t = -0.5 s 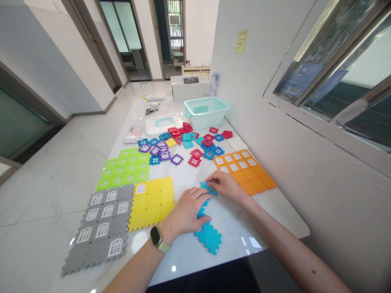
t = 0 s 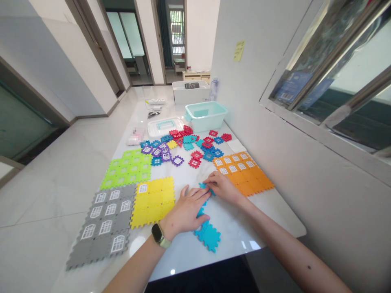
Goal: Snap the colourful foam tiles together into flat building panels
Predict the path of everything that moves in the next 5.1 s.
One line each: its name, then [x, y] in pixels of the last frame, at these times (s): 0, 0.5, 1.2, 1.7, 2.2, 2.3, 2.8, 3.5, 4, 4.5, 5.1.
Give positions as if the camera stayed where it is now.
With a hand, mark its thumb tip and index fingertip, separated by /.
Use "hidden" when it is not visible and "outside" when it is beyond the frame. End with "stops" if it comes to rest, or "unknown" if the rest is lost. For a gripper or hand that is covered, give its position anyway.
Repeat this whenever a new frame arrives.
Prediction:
teal foam tile panel: [202, 220] [201, 206] [198, 205] [199, 202] [194, 191] [193, 192] [191, 188] [191, 184] [191, 184] [192, 183] [194, 187]
teal cut-out foam tile: [206, 188] [197, 177] [195, 176] [193, 176] [192, 171] [192, 171] [187, 169] [184, 165] stops
teal arch cut-out foam tile: hidden hidden hidden hidden [187, 145] [188, 147] [203, 154] [211, 188] [213, 189] stops
left hand: [209, 219]/[214, 195] [208, 201]/[204, 180] [207, 198]/[202, 179] [211, 223]/[212, 197] [212, 216]/[215, 198] [212, 218]/[215, 200] [205, 202]/[210, 195] [200, 196]/[209, 189] [197, 200]/[215, 189] [197, 201]/[215, 188] [188, 184]/[193, 176]
right hand: [209, 183]/[203, 183] [212, 164]/[207, 164] [181, 143]/[183, 144] [184, 147]/[184, 147] [191, 150]/[191, 149] [192, 150]/[193, 150] [208, 154]/[205, 147] [216, 185]/[209, 179] [218, 184]/[211, 183] [218, 185]/[214, 185] [212, 195]/[209, 184]

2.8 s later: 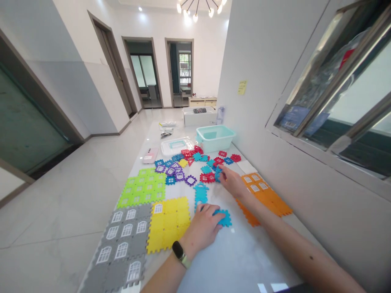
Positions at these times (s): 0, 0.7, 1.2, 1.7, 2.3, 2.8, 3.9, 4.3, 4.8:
teal foam tile panel: [206, 208] [206, 203] [207, 203] [208, 203] [211, 207] [210, 212] [211, 221] [215, 239] [214, 254]
teal cut-out foam tile: [201, 189] [199, 184] [199, 184] [199, 185] [200, 184] [202, 187] [210, 195] [219, 208] [233, 237]
teal arch cut-out foam tile: [218, 174] [227, 210] [229, 211] [229, 211] [231, 208] [228, 218] [232, 245] [235, 276] outside
left hand: [222, 225]/[227, 217] [216, 219]/[225, 210] [213, 223]/[231, 211] [213, 224]/[231, 210] [204, 204]/[208, 196] [205, 210]/[200, 192] [205, 201]/[204, 196] [197, 196]/[198, 193] [196, 198]/[199, 194]
right hand: [221, 174]/[217, 167] [232, 207]/[224, 200] [234, 206]/[226, 204] [233, 207]/[229, 206] [229, 218]/[224, 205] [229, 224]/[221, 208] [214, 241]/[211, 216] [223, 238]/[214, 233] [233, 248]/[216, 225]

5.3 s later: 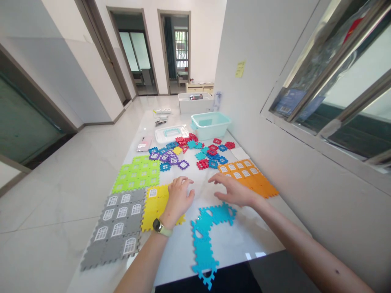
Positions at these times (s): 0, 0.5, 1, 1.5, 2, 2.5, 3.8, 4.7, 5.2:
teal square foam tile: [200, 146] [192, 145] [204, 151] [205, 199] [202, 200] stops
teal square foam tile: [192, 144] [192, 144] [192, 144] [192, 144] [192, 144] [192, 144] [193, 147] [211, 192] [212, 192]
left hand: [191, 190]/[194, 183] [179, 190]/[187, 180] [182, 188]/[187, 180] [195, 196]/[203, 184] [205, 219]/[204, 185] [203, 216]/[201, 186] [213, 220]/[211, 199] [206, 214]/[206, 193] [206, 213]/[205, 193]
right hand: [217, 192]/[208, 182] [197, 149]/[197, 146] [205, 157]/[203, 148] [207, 202]/[201, 195] [205, 202]/[197, 196] [213, 179]/[209, 179] [192, 151]/[190, 146] [210, 192]/[204, 189] [211, 192]/[203, 189]

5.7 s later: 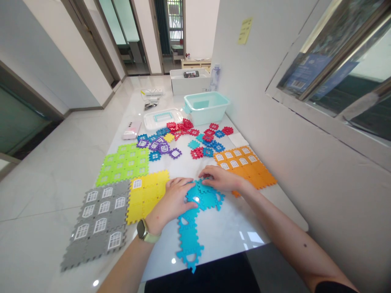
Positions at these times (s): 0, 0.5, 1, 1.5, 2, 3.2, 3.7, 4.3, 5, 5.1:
teal foam tile panel: [191, 214] [191, 214] [190, 214] [190, 209] [191, 208] [195, 191] [206, 214] [210, 222] [208, 222] [206, 220]
teal cut-out foam tile: [217, 200] [217, 200] [217, 200] [217, 200] [218, 198] [195, 169] [196, 188] [195, 206] [182, 226] [180, 225]
teal arch cut-out foam tile: [191, 257] [191, 257] [191, 257] [191, 257] [188, 260] hidden [230, 222] [229, 216] [222, 200] [218, 197]
teal square foam tile: [193, 192] [193, 192] [193, 192] [193, 192] [194, 186] [177, 180] [182, 201] [193, 238] [198, 253] [198, 250]
teal square foam tile: [204, 186] [205, 185] [205, 184] [204, 168] [208, 164] [208, 209] [230, 236] [238, 227] [234, 227] [232, 221]
left hand: [198, 206]/[199, 185] [198, 206]/[198, 186] [197, 206]/[198, 186] [194, 192]/[190, 172] [192, 207]/[200, 194] [197, 213]/[199, 184] [191, 205]/[208, 204] [199, 215]/[203, 200] [197, 226]/[192, 211] [198, 222]/[194, 207]
right hand: [204, 185]/[199, 180] [206, 195]/[201, 181] [205, 189]/[201, 178] [205, 168]/[203, 162] [207, 164]/[205, 151] [212, 204]/[212, 194] [236, 228]/[232, 220] [239, 218]/[238, 210] [233, 218]/[225, 210] [230, 211]/[223, 204]

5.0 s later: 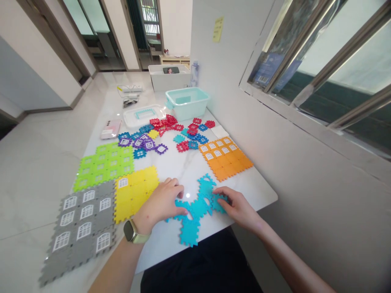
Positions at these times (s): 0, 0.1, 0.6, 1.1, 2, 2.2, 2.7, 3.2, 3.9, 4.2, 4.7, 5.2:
teal foam tile panel: [197, 208] [196, 206] [196, 203] [196, 204] [196, 202] [199, 205] [192, 201] [193, 190] [189, 190] [188, 188] stops
teal cut-out foam tile: [173, 215] [171, 214] [173, 214] hidden hidden hidden [179, 227] [181, 217] stops
teal arch cut-out foam tile: [206, 181] [203, 180] [201, 175] [202, 175] [200, 175] [201, 178] [180, 176] [167, 167] stops
teal square foam tile: [189, 234] [189, 232] [191, 227] [191, 227] [191, 227] [197, 232] [202, 219] [202, 197] stops
teal square foam tile: [219, 203] [217, 198] [216, 195] [218, 198] [214, 196] [217, 198] [201, 182] [189, 167] stops
teal square foam tile: [179, 139] [179, 139] [179, 139] [179, 139] [179, 139] [179, 139] [179, 139] [179, 139] [175, 136] [199, 163] [200, 170] [198, 170]
left hand: [188, 213]/[182, 200] [188, 209]/[184, 196] [190, 206]/[194, 188] [189, 205]/[196, 189] [189, 205]/[197, 191] [193, 208]/[198, 195] [193, 207]/[194, 187] [198, 195]/[201, 176] [194, 194]/[192, 174] [192, 192]/[191, 172] stops
right hand: [219, 199]/[212, 194] [216, 195]/[209, 189] [212, 198]/[208, 194] [218, 204]/[213, 196] [214, 206]/[210, 203] [214, 205]/[212, 192] [206, 186]/[203, 183] [191, 145]/[188, 145] [175, 139]/[175, 134] [197, 164]/[195, 159] [197, 175]/[196, 170] [198, 175]/[196, 171]

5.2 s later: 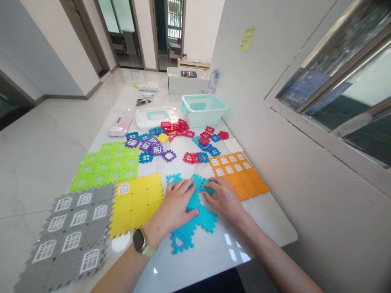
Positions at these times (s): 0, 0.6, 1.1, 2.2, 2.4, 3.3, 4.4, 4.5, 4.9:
teal square foam tile: [207, 187] [208, 186] [208, 187] [209, 184] [209, 183] [215, 180] [207, 183] stops
right hand: [206, 192]/[204, 188] [217, 196]/[205, 191] [211, 192]/[205, 186] [206, 191]/[205, 176] [208, 189]/[207, 174] [216, 185]/[209, 176] [206, 189]/[202, 182] stops

